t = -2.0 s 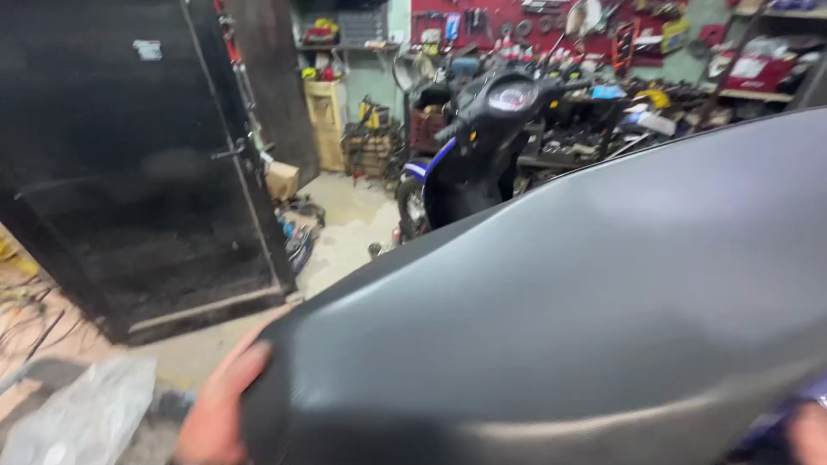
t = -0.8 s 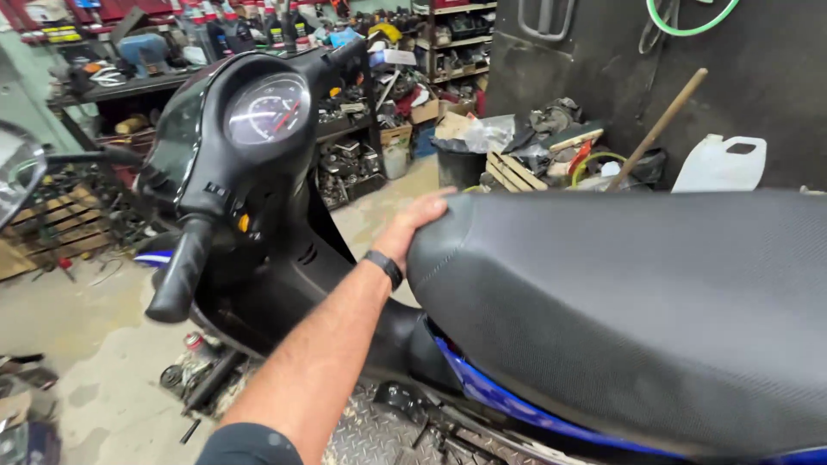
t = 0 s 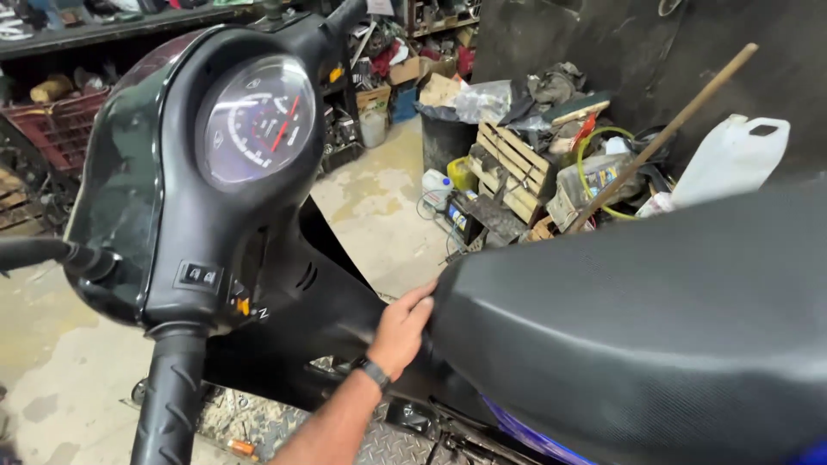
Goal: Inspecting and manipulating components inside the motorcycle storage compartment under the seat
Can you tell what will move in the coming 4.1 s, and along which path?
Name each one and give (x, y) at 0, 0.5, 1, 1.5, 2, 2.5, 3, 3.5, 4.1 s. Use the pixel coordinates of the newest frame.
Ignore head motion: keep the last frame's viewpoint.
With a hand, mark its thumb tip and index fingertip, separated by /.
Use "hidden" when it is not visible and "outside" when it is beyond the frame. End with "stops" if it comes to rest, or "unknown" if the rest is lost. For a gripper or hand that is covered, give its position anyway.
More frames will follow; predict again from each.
black motorcycle seat with blue trim: (659, 329) (301, 124) (325, 198) stops
black plastic storage tub: hidden (625, 374) (618, 378) (609, 359) (597, 343) (586, 340) (601, 347) (610, 356) (615, 360)
left hand: (429, 299)/(436, 281) (444, 378)/(391, 329) (515, 360)/(455, 335) (497, 359)/(454, 338) (494, 363)/(452, 337) (498, 384)/(445, 353) (494, 346)/(468, 335) stops

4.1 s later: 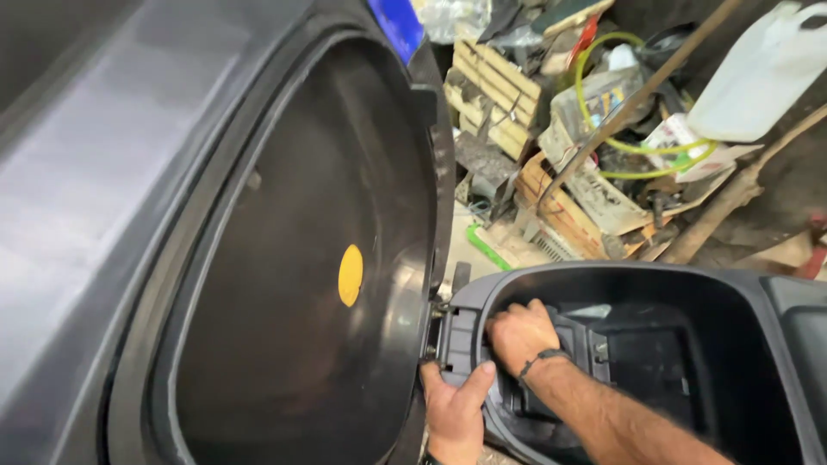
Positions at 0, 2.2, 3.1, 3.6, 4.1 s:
black plastic storage tub: (633, 362) hidden hidden (527, 362) (654, 425)

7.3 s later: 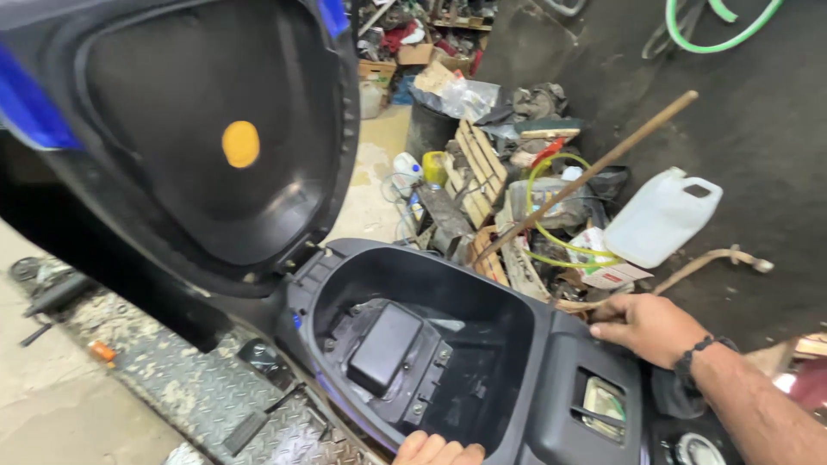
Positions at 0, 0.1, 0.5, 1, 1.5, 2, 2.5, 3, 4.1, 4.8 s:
black plastic storage tub: (452, 362) (452, 355) (442, 357) (447, 343) (417, 337) (425, 309) (432, 313) (425, 313) stops
left hand: (456, 451)/(471, 457) (452, 446)/(454, 464) (316, 328)/(258, 316) (316, 306)/(293, 269) (314, 304)/(295, 272) (311, 297)/(299, 273) (314, 308)/(299, 274) (313, 308)/(293, 272) (312, 307)/(290, 273) (314, 309)/(285, 275)
right hand: (593, 334)/(598, 333) (599, 340)/(592, 335) (575, 309)/(575, 307) (534, 316)/(571, 317) (441, 359)/(411, 305) (393, 333)/(368, 318) (399, 343)/(366, 324) (363, 300)/(368, 308) (357, 302)/(363, 305) (355, 306)/(368, 308)

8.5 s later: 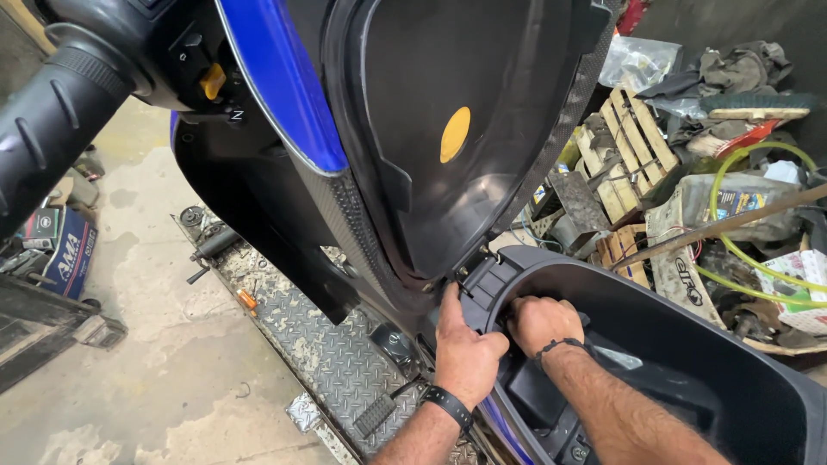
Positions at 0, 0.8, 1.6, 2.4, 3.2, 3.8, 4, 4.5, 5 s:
left hand: (495, 340)/(458, 281) (493, 340)/(473, 286) (496, 338)/(448, 283) (496, 340)/(450, 282) (496, 338)/(471, 291) (500, 342)/(454, 285) (500, 342)/(454, 286) (496, 337)/(451, 280) (503, 337)/(461, 283)
right hand: (511, 319)/(519, 320) (509, 319)/(520, 323) (482, 346)/(486, 354) (485, 354)/(485, 356) (488, 350)/(486, 358) (487, 340)/(488, 357) (489, 343)/(493, 360) (494, 346)/(486, 355) (496, 343)/(491, 352)

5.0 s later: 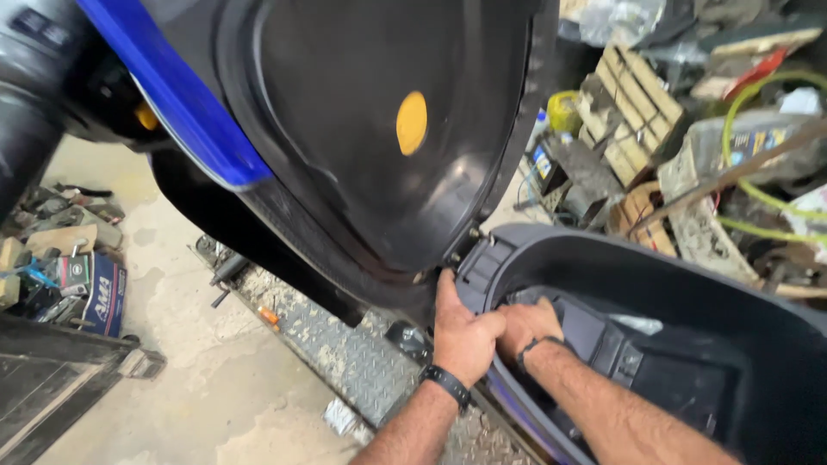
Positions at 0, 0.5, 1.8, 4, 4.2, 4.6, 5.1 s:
left hand: (500, 317)/(455, 268) (499, 319)/(457, 268) (501, 286)/(442, 276) (613, 429)/(604, 420) (615, 425)/(605, 420) (612, 430)/(607, 421) (608, 423)/(604, 411)
right hand: (508, 323)/(505, 333) (503, 317)/(507, 334) (552, 327)/(555, 324) unknown

